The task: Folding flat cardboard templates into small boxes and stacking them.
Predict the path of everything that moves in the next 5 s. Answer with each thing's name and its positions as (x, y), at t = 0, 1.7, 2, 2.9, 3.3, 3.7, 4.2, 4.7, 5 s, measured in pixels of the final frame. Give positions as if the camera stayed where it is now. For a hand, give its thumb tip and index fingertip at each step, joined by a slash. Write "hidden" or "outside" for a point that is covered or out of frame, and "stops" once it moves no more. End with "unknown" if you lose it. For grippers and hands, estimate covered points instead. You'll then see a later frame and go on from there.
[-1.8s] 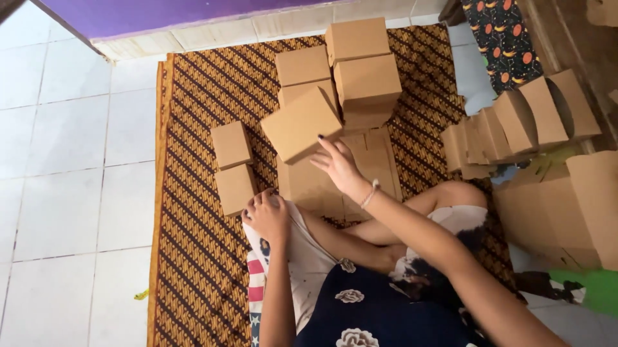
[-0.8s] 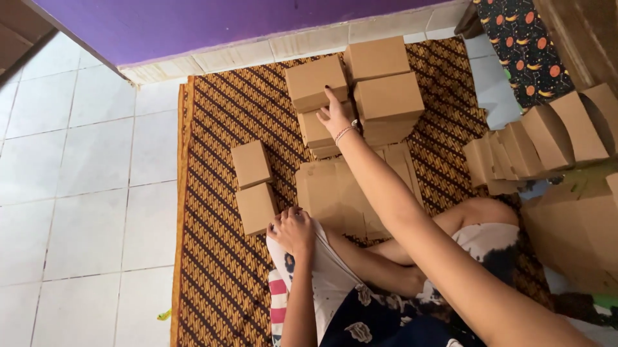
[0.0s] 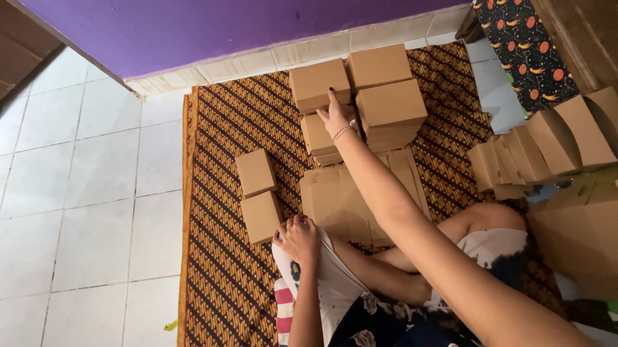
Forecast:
left hand: (303, 221)/(305, 220) (303, 221)/(305, 220) (303, 221)/(305, 220) (303, 219)/(305, 219) (304, 220)/(306, 219) (306, 219)/(306, 219) (313, 225)/(304, 229) (305, 234)/(294, 223) (295, 254)/(286, 237)
right hand: (330, 87)/(341, 104) (327, 90)/(343, 106) (329, 90)/(344, 104) (331, 95)/(345, 105) (329, 124)/(343, 124) (411, 191)/(416, 188) (412, 200)/(420, 193) (404, 200)/(414, 195) (405, 204)/(421, 192)

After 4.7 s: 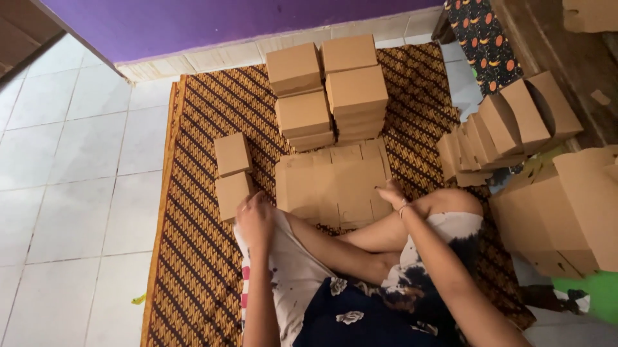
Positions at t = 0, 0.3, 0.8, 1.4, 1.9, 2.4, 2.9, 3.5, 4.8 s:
left hand: (268, 206)/(259, 196) (256, 222)/(249, 206) (248, 216)/(246, 201) (244, 228)/(239, 215) (247, 228)/(240, 225) (244, 229)/(243, 227) stops

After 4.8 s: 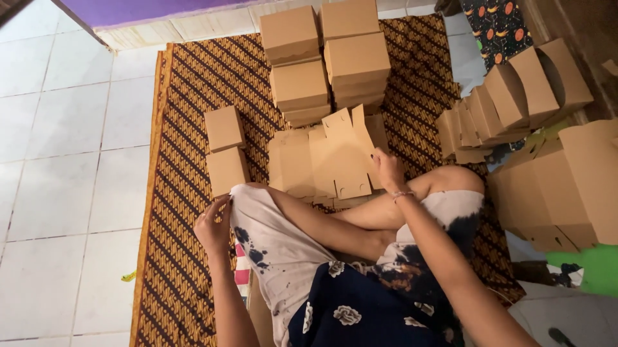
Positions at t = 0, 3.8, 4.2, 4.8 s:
die-cut cardboard box template: (325, 160) (319, 192) (334, 208) (342, 205)
left hand: (229, 203)/(229, 201) (303, 203)/(286, 190) (316, 189)/(298, 169) (315, 195)/(314, 189)

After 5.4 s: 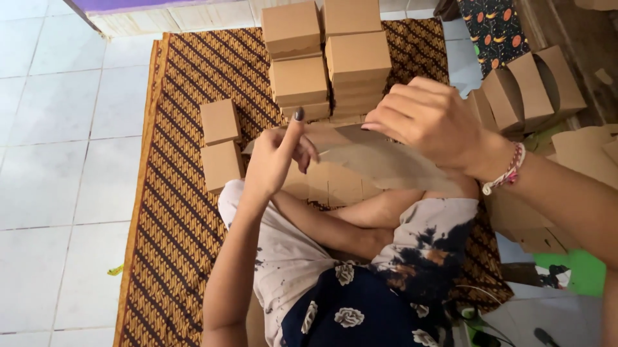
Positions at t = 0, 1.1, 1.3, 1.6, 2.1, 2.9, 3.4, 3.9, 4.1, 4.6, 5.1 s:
die-cut cardboard box template: (348, 154) (346, 145) (349, 143) (368, 144) (341, 136) (340, 139) (339, 140) (334, 139) (335, 140) (332, 142) (331, 143)
left hand: (304, 117)/(315, 162) (327, 118)/(332, 146) (333, 119)/(334, 143) (334, 129)/(338, 121) (370, 155)/(365, 138) (371, 157)/(359, 141) (367, 155)/(360, 138) (359, 154)/(347, 136) (361, 157)/(349, 136) (366, 158)/(355, 135) (370, 158)/(359, 132)
right hand: (363, 121)/(375, 121) (378, 144)/(376, 122) (389, 131)/(393, 124) (406, 110)/(412, 107) (400, 128)/(404, 128) (393, 132)/(397, 133) (387, 129)/(391, 132) (386, 131)/(384, 130) (385, 129)/(385, 128) (370, 134)/(372, 136) (367, 142)/(370, 136)

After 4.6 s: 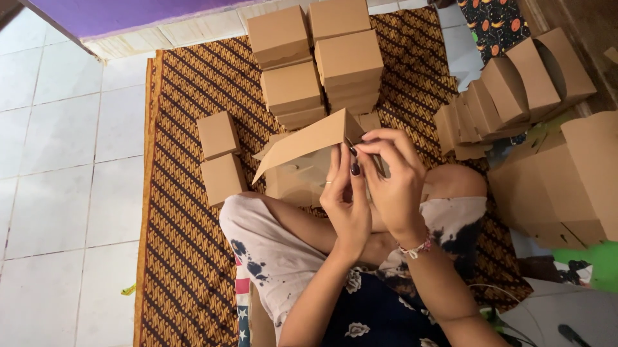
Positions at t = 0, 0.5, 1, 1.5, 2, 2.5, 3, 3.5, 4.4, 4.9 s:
die-cut cardboard box template: (319, 156) (318, 157) (328, 159) (343, 153) (348, 151) (363, 162) (361, 155) (341, 154) (353, 172) (358, 165)
left hand: (356, 169)/(342, 146) (359, 170)/(345, 144) (322, 167)/(343, 149) (281, 174)/(301, 166) (330, 185)/(339, 185) (370, 202)/(373, 186) (380, 200)/(373, 196) (382, 199)/(371, 182) (374, 176)/(381, 169) (372, 165)/(381, 157)
right hand: (356, 146)/(358, 148) (354, 153)/(357, 147) (384, 138)/(382, 136) (406, 141)/(405, 134) (433, 123)/(427, 114) (357, 194)/(347, 179) (354, 188)/(348, 180) (360, 195)/(361, 180) (371, 130)/(378, 130) (385, 132)/(389, 132)

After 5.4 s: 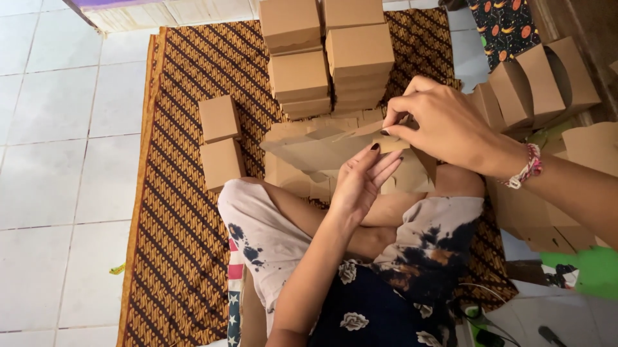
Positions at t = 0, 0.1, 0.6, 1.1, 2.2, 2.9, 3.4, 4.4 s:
die-cut cardboard box template: (359, 154) (359, 154) (360, 154) (359, 153) (349, 148) (348, 151) (344, 152) (346, 157)
left hand: (373, 150)/(382, 144) (373, 150)/(381, 144) (373, 148)/(380, 142) (368, 149)/(376, 145) (368, 150)/(376, 156) (378, 150)/(380, 145) (376, 158)/(377, 151) (390, 169)/(395, 166)
right hand: (394, 130)/(399, 129) (394, 131)/(398, 129) (394, 129)/(399, 128) (391, 134)/(399, 136) (401, 147)/(404, 142) (395, 150)/(399, 152) (393, 148)/(395, 151) (374, 161)/(369, 159)

